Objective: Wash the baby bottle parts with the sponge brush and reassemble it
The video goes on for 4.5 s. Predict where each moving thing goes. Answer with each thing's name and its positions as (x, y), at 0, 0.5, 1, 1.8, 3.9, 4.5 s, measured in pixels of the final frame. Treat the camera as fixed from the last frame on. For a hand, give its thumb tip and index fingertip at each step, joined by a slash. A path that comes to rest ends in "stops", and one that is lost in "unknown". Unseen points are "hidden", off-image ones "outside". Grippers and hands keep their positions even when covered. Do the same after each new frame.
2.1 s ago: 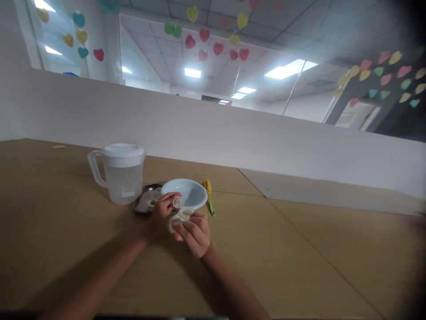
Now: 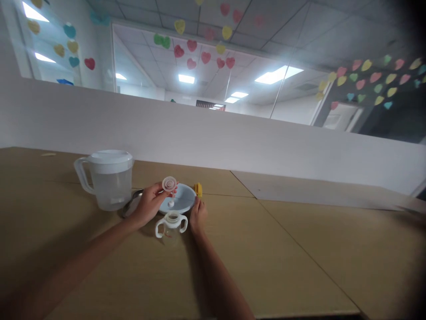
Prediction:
clear baby bottle with white handles: (172, 229) (172, 229) (172, 229) (172, 229) (167, 236) (174, 229)
bottle straw with round disc: (170, 186) (174, 204) (176, 211) (179, 213) stops
white collar with nipple: (141, 208) (141, 208) (141, 208) (142, 208) (166, 224) (192, 206)
left hand: (174, 189)/(177, 187) (176, 209)/(179, 208) (173, 214)/(181, 216) (143, 204)/(146, 200) (154, 229)/(160, 225) (173, 231)/(171, 204)
right hand: (198, 199)/(192, 199) (198, 199)/(192, 198) (197, 199)/(191, 198) (196, 200)/(195, 195) (159, 235)/(161, 218) (195, 204)/(195, 198)

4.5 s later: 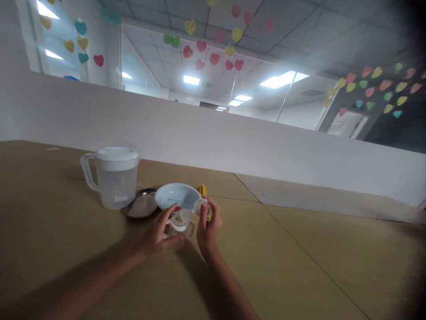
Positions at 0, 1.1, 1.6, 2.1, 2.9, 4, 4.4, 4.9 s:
white collar with nipple: (201, 208) (180, 216) (179, 212) stops
clear bottle cap: hidden hidden hidden hidden hidden (150, 199) (174, 201) (181, 206)
left hand: (179, 234)/(177, 205) (181, 230)/(177, 212) (177, 226)/(177, 209) (178, 225)/(174, 210) (181, 225)/(176, 202) (149, 198)/(150, 193) (167, 208)/(169, 197) (174, 216)/(176, 198)
right hand: (204, 206)/(204, 200) (188, 216)/(186, 211) (174, 232)/(171, 231) (177, 232)/(172, 220) (177, 215)/(187, 200) (177, 217)/(185, 201) (181, 217)/(192, 197) (179, 216)/(186, 198)

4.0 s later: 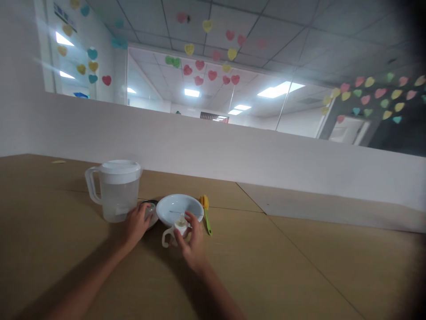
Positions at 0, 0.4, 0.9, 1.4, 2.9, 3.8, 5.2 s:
clear bottle cap: (150, 212) (175, 214) (181, 218) (180, 221) (181, 224) (184, 222) (192, 213)
left hand: (150, 211)/(150, 205) (167, 222)/(168, 210) (174, 229)/(176, 210) (175, 230)/(178, 215) (178, 240)/(178, 225) stops
right hand: (177, 230)/(185, 213) (180, 230)/(191, 209) (179, 230)/(186, 211) (178, 230)/(185, 211) (178, 230)/(185, 212) (180, 227)/(187, 210) (197, 216)/(196, 212)

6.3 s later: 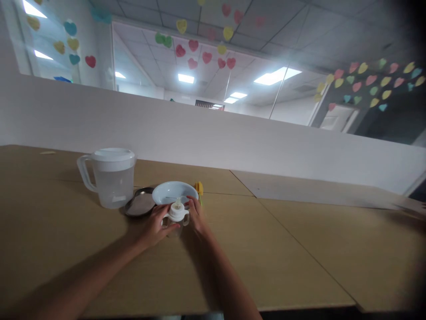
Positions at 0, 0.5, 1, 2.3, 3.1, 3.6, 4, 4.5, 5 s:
bottle straw with round disc: hidden hidden hidden hidden (197, 185) (189, 189) (185, 182) hidden hidden
white collar with nipple: (177, 211) (176, 211) (178, 209) (186, 207) (208, 195) (198, 196) (195, 187) (189, 186) (181, 194)
clear bottle cap: (184, 199) (175, 198) (165, 197) stops
right hand: (190, 200)/(185, 197) (188, 200)/(184, 198) (173, 212)/(178, 206) (183, 214)/(183, 199) (209, 199)/(206, 187) (198, 200)/(198, 190) (194, 192)/(193, 182) (186, 187)/(187, 184) (171, 195)/(177, 195)

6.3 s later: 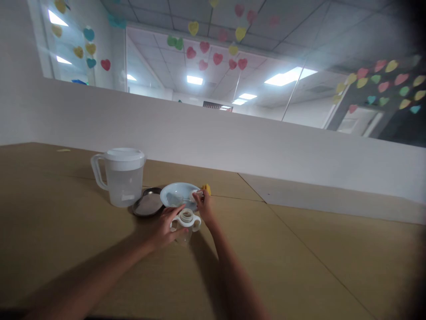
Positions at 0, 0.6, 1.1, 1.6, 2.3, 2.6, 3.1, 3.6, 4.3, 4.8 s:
white collar with nipple: hidden (196, 195) (198, 194) (199, 197) (200, 201) (203, 202) (196, 198) (190, 202) hidden hidden

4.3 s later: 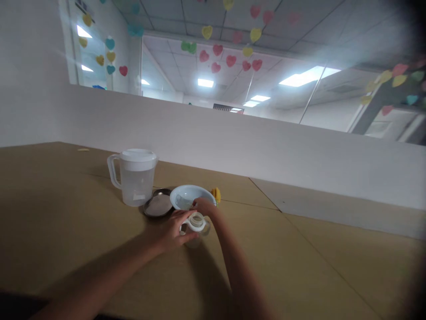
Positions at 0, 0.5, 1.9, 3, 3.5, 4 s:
plastic pitcher with white lid: (137, 177) (137, 177) (136, 178) (174, 175) (171, 171) (174, 193)
left hand: (197, 235)/(198, 212) (197, 236)/(197, 213) (114, 168)/(118, 174) (183, 157)/(179, 155) (167, 151)/(163, 152) (176, 160)/(171, 164)
right hand: (192, 210)/(194, 211) (188, 208)/(192, 207) (233, 213)/(229, 215) (229, 214)/(226, 217) stops

